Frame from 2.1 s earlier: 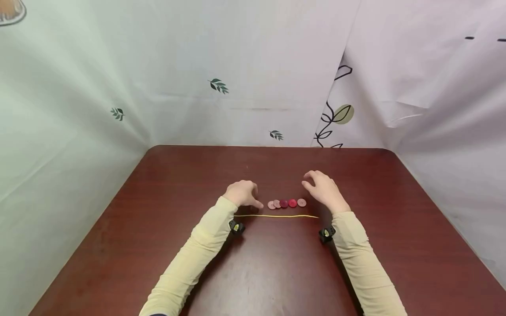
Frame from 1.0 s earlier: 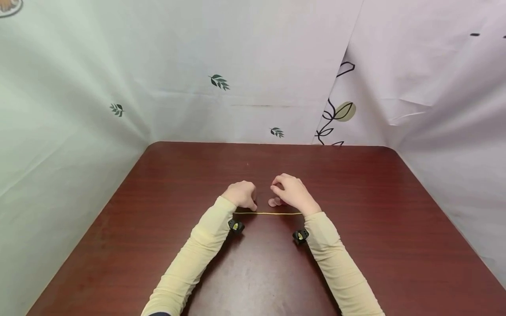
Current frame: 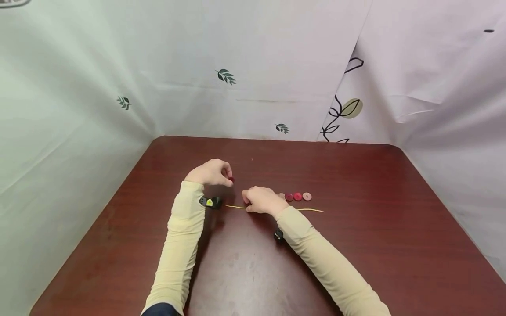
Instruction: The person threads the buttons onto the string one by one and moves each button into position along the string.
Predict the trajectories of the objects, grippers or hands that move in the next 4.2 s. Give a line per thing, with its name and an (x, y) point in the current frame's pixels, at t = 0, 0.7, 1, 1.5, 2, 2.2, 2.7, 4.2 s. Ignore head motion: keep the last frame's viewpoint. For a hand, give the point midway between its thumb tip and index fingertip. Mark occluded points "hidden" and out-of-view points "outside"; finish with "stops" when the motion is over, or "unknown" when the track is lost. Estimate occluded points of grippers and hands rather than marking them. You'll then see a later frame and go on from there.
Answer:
yellow string: (241, 207) (301, 209) (255, 205) (272, 192) (300, 200) stops
dark red button: (232, 179) (238, 180) (241, 178) (252, 178) (257, 175) (259, 174) (259, 170) (269, 167)
left hand: (225, 183) (234, 183) (237, 181) (247, 182) (255, 179) (255, 177) (261, 171) (268, 169)
right hand: (245, 210) (247, 211) (252, 204) (259, 198) (270, 180) (273, 179) (277, 175) (273, 177)

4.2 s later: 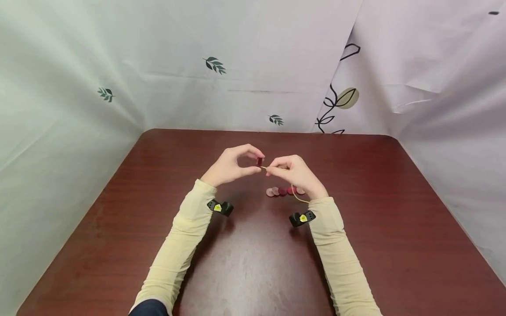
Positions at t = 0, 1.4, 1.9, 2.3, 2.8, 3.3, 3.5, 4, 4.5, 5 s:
yellow string: (294, 194) (289, 193) (287, 192) (286, 192) (281, 192) (282, 193) (283, 192) (288, 190) (294, 189) (282, 176)
dark red button: (260, 162) (264, 163) (264, 164) (266, 165) (266, 166) (268, 169) (269, 168) (271, 168) (273, 171) (275, 174)
left hand: (258, 164) (262, 166) (261, 166) (262, 170) (261, 168) (263, 168) (262, 167) (259, 167) (254, 163) (248, 156)
right hand: (265, 173) (264, 170) (262, 170) (264, 171) (265, 170) (267, 170) (269, 169) (272, 169) (273, 172) (276, 175)

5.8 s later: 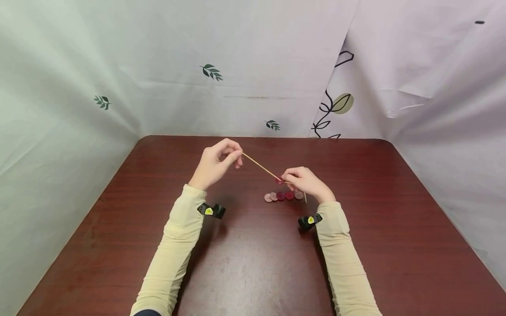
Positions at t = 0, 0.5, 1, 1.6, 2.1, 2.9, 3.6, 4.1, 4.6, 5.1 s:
yellow string: (273, 175) (271, 170) (268, 169) (272, 176) (273, 178) (276, 189) (277, 197) (277, 198) (281, 198) (289, 198)
dark red button: (281, 181) (288, 181) (295, 184) (302, 197) (306, 201) (306, 206) stops
left hand: (238, 153) (231, 150) (226, 148) (229, 151) (232, 153) (242, 164) (254, 169) (258, 170) (261, 173) (264, 184)
right hand: (282, 181) (290, 181) (296, 186) (304, 198) (309, 201) (316, 194) (277, 161) (259, 171) (268, 171) (273, 172)

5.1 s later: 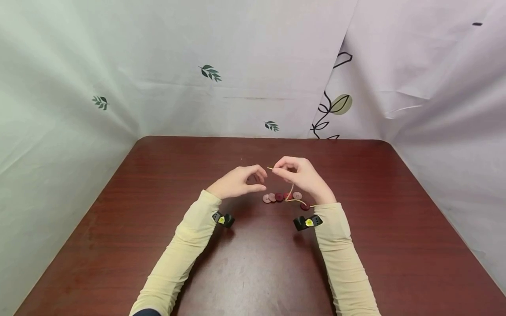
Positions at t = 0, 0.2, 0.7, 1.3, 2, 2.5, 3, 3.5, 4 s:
left hand: (262, 185) (264, 187) (269, 195) (269, 201) (267, 199) (262, 200) (266, 200) (265, 202) (262, 202)

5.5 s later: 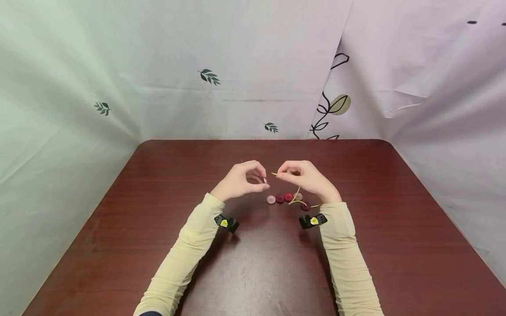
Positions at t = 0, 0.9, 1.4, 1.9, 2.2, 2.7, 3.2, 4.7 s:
left hand: (263, 184) (262, 179) (265, 181) (267, 180) (266, 179) (267, 181) (267, 179) (261, 174)

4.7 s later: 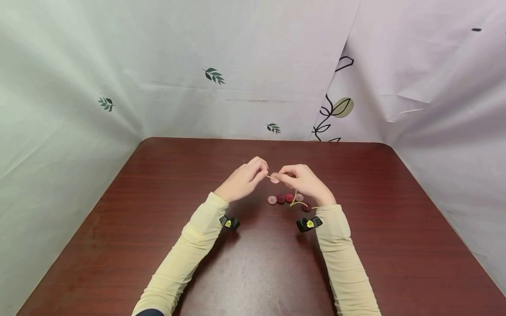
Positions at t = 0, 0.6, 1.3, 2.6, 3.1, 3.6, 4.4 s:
yellow string: (293, 203) (295, 201) (297, 194) (279, 183) stops
pale pink button: (274, 178) (279, 176) (280, 180) (283, 188) (288, 189) (295, 195) (304, 203)
left hand: (264, 174) (265, 186) (258, 175) (249, 160) (248, 160) stops
right hand: (273, 180) (278, 179) (279, 183) (284, 192) (289, 194) (298, 199) (307, 205)

